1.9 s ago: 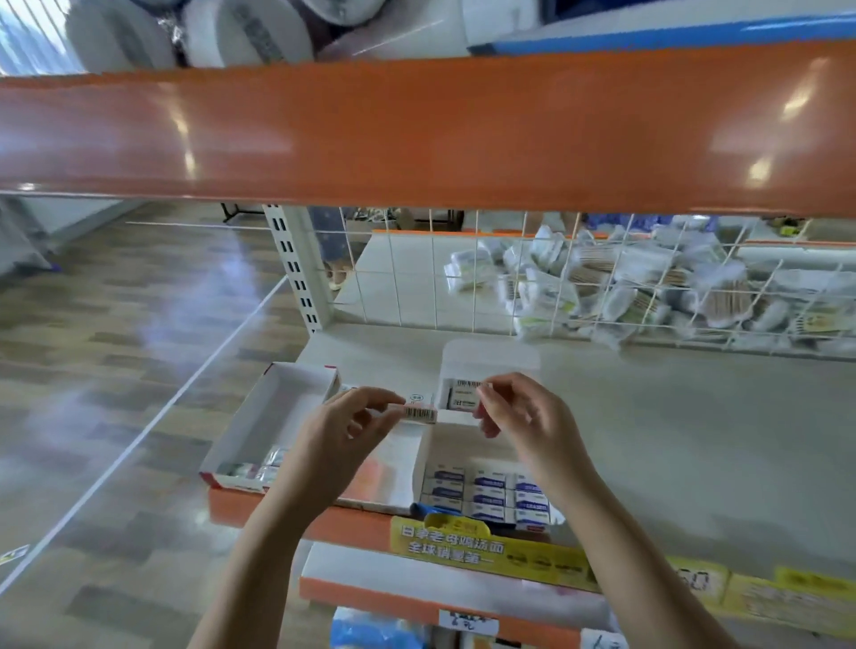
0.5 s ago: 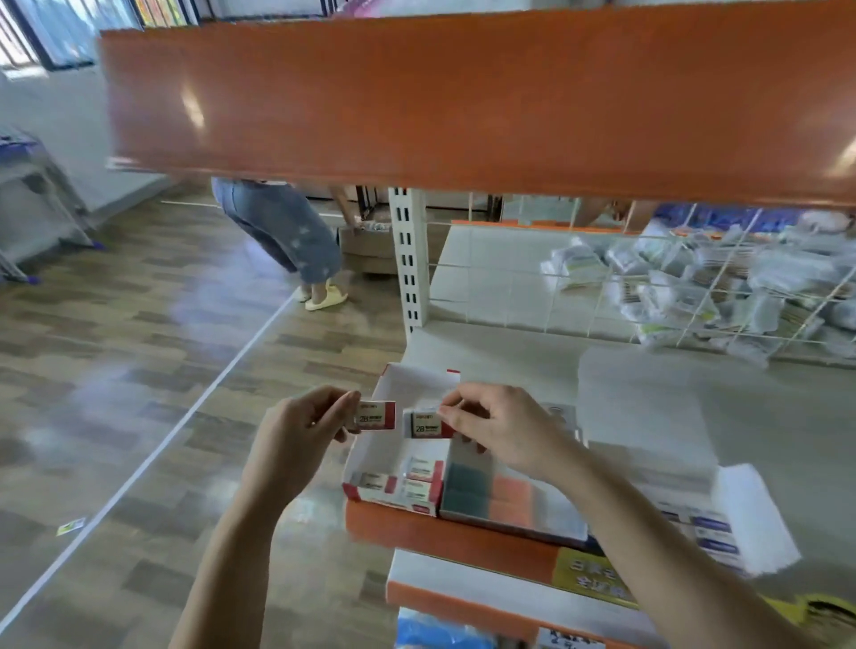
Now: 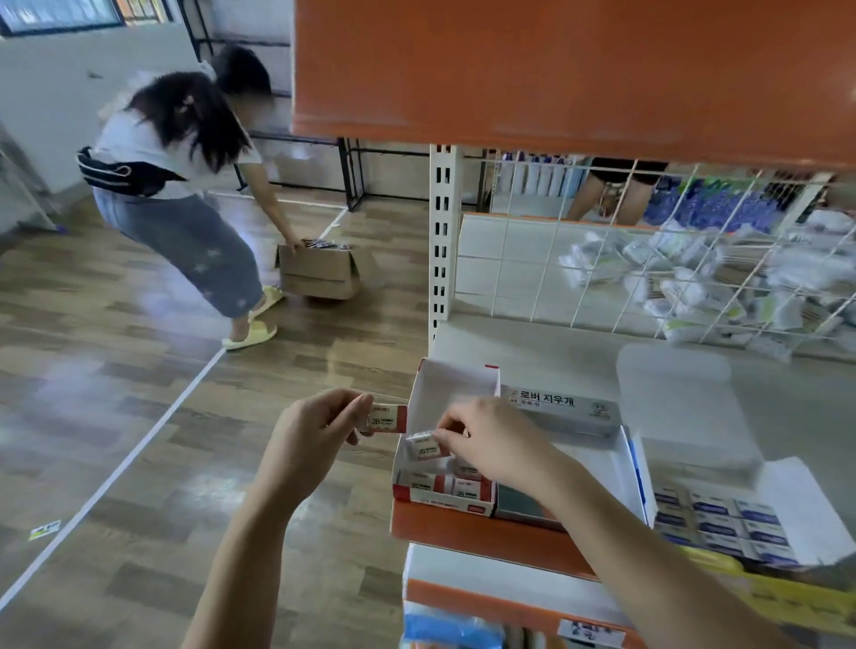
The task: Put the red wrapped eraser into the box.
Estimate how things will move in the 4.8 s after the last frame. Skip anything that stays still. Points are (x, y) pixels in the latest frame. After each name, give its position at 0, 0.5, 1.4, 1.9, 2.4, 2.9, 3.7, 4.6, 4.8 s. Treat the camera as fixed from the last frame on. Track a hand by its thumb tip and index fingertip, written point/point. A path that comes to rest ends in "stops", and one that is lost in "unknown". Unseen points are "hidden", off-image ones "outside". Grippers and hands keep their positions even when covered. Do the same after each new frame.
red wrapped eraser: (387, 418) (390, 426) (391, 419) (471, 433) (467, 443) (476, 445) hidden hidden hidden
red wrapped eraser: (427, 446) (425, 455) (425, 460) stops
left hand: (368, 398)/(379, 412) (373, 408)/(382, 421) (375, 398)/(386, 411) (473, 403)/(463, 417) (462, 411)/(454, 422) (477, 428)/(468, 421) outside outside outside
right hand: (431, 428)/(434, 428) (427, 434)/(430, 441) (430, 448)/(434, 451) (503, 422)/(504, 419) (489, 440)/(500, 436) (490, 440)/(499, 441) outside outside outside

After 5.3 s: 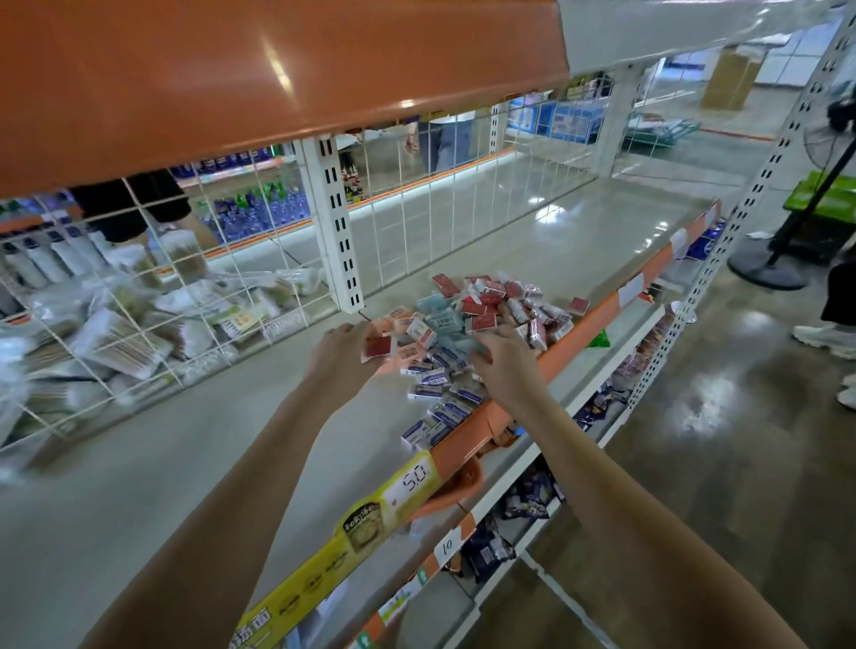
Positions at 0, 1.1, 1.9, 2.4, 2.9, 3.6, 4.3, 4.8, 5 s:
red wrapped eraser: (379, 347) outside hidden hidden hidden hidden hidden hidden hidden
translucent blue eraser: (471, 347) (55, 565) outside outside outside outside outside stops
left hand: (382, 357)/(374, 334) outside unknown
right hand: (471, 348)/(470, 338) (65, 586)/(30, 558) outside outside outside outside unknown

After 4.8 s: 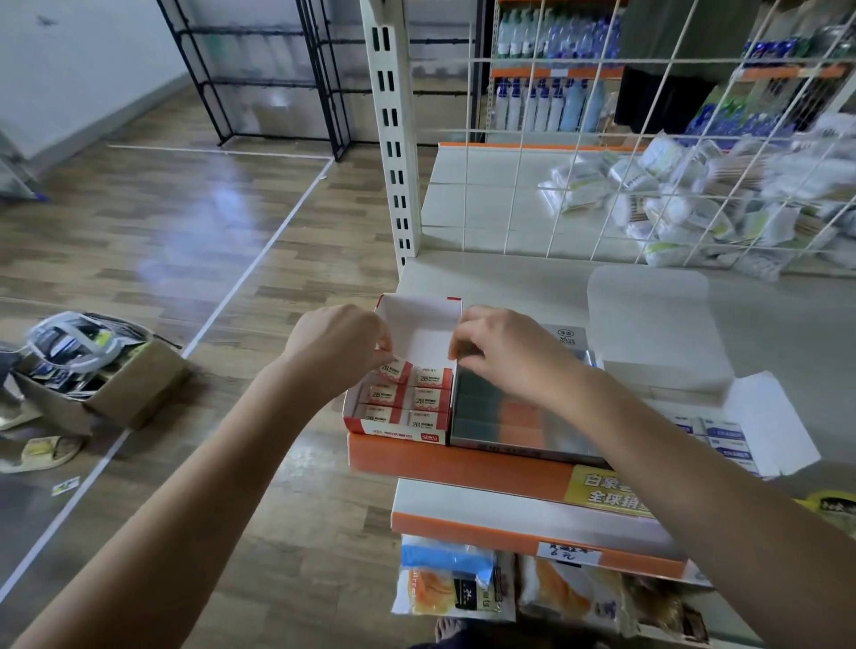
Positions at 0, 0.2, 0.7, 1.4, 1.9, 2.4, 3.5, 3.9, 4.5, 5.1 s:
translucent orange eraser: hidden hidden hidden hidden hidden hidden outside outside (827, 367) (434, 345)
red wrapped eraser: hidden hidden hidden hidden hidden hidden outside outside outside (495, 360)
left hand: (395, 348)/(391, 347) (394, 355)/(390, 350) (389, 356)/(400, 358) (639, 306)/(639, 282) outside outside outside outside (813, 341)/(813, 376) (419, 325)/(423, 356)
right hand: (457, 353)/(449, 357) (458, 355)/(450, 356) (457, 353)/(450, 356) (661, 311)/(660, 282) outside outside outside outside outside (500, 375)/(492, 338)

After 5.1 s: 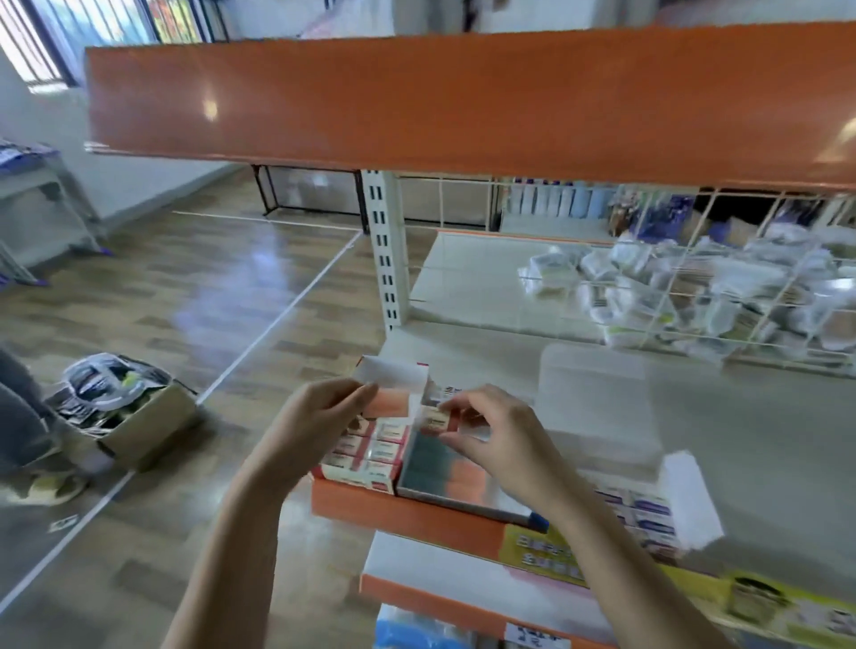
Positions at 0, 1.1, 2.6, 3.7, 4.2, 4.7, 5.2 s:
translucent orange eraser: (387, 403) (313, 388) (476, 451) (470, 452) (478, 454) stops
red wrapped eraser: (437, 420) (368, 409) hidden hidden hidden hidden hidden
left hand: (374, 385)/(377, 412) (305, 377)/(316, 383) (484, 436)/(481, 438) (474, 440)/(487, 439) (568, 402)/(571, 395) outside outside
right hand: (439, 434)/(438, 401) (366, 400)/(364, 391) (548, 459)/(557, 461) (542, 460)/(561, 461) (578, 420)/(592, 425) outside outside

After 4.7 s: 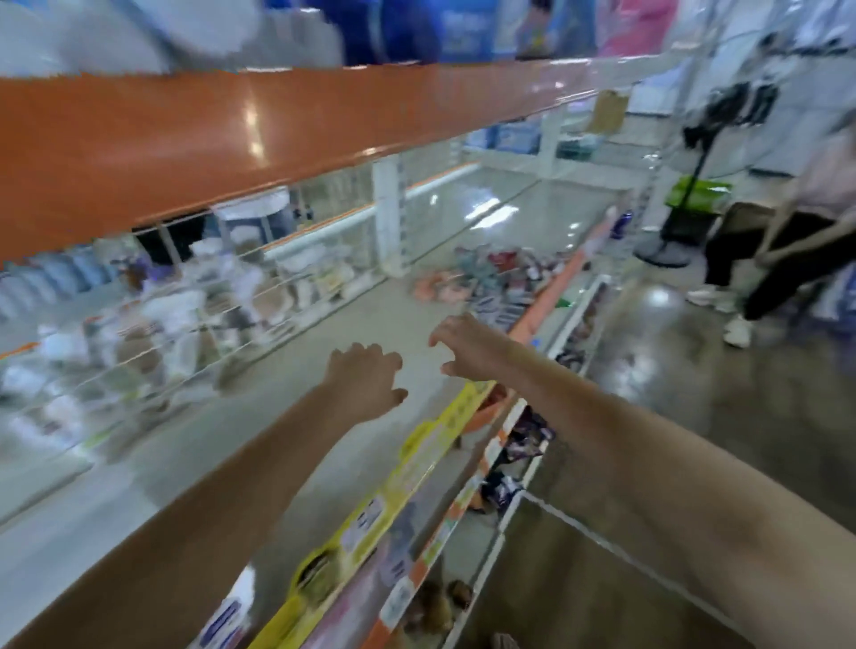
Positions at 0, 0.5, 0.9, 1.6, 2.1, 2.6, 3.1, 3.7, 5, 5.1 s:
red wrapped eraser: hidden hidden (504, 269) (502, 255) (434, 298) (342, 367) (179, 493) outside outside outside
red wrapped eraser: hidden hidden (541, 271) (535, 250) (465, 290) (374, 347) (241, 449) outside outside outside
left hand: (406, 387)/(398, 356) (506, 291)/(496, 283) (497, 273)/(496, 263) (506, 262)/(496, 245) (419, 298)/(434, 304) (323, 367)/(344, 386) (144, 495)/(174, 492) outside outside outside
right hand: (441, 363)/(429, 338) (547, 279)/(539, 271) (539, 273)/(543, 273) (538, 249)/(535, 246) (464, 291)/(466, 299) (372, 354)/(362, 350) (245, 445)/(224, 445) outside outside outside

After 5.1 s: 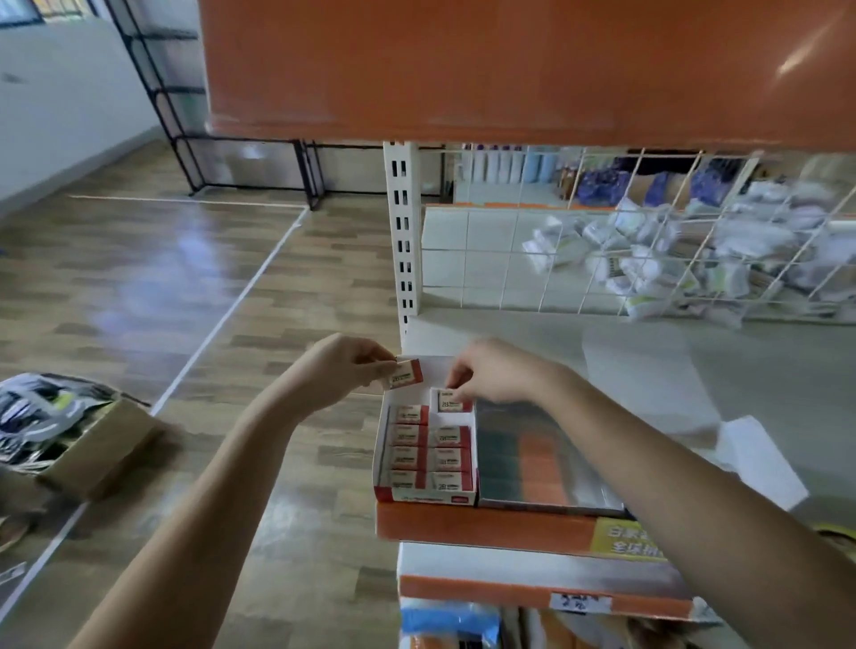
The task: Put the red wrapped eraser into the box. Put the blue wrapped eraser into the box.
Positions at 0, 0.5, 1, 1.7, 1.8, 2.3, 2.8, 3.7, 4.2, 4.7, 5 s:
red wrapped eraser: (401, 373) (417, 376) (419, 379) (428, 379) (436, 384) (449, 392) (452, 396) hidden hidden hidden hidden
left hand: (397, 369)/(399, 368) (414, 368)/(415, 367) (416, 367)/(414, 365) (429, 367)/(426, 366) (436, 371)/(435, 369) (447, 382)/(445, 381) (451, 383)/(450, 386) outside outside outside outside
right hand: (450, 396)/(445, 389) (453, 402)/(441, 398) (449, 401)/(443, 402) (461, 376)/(455, 374) (473, 370)/(468, 370) (474, 385)/(476, 386) (477, 384)/(479, 385) outside outside outside outside

